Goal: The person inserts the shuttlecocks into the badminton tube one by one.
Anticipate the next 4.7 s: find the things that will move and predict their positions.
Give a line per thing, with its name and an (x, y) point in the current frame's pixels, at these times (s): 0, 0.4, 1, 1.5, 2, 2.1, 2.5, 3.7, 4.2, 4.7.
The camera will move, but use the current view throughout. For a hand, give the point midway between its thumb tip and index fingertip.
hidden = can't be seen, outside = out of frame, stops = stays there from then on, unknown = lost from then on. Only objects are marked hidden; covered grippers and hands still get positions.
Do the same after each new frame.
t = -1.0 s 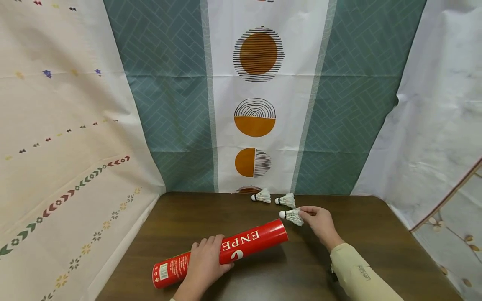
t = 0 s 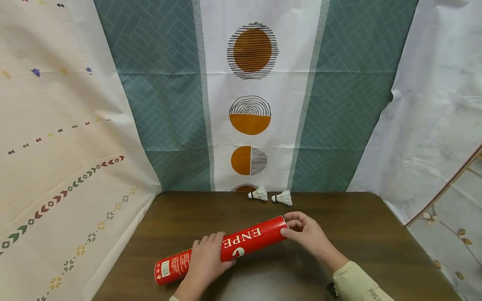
white feather shuttlecock: (283, 198) (283, 198) (283, 198) (282, 198) (287, 208) (289, 209) (292, 220) hidden hidden hidden
right hand: (281, 225) (281, 223) (296, 213) (286, 200) (289, 207) (294, 209) (301, 212) (285, 223) (282, 227) (279, 226)

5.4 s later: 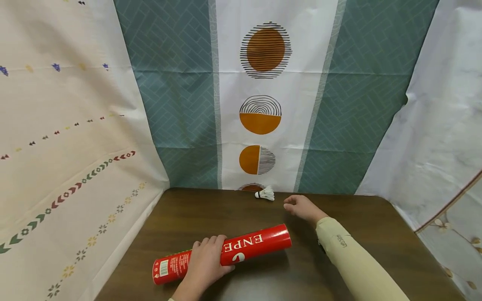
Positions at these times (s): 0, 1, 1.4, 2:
white feather shuttlecock: (266, 194) (268, 202) (303, 217) (294, 226)
right hand: (283, 206) (271, 201) (306, 214) (294, 229)

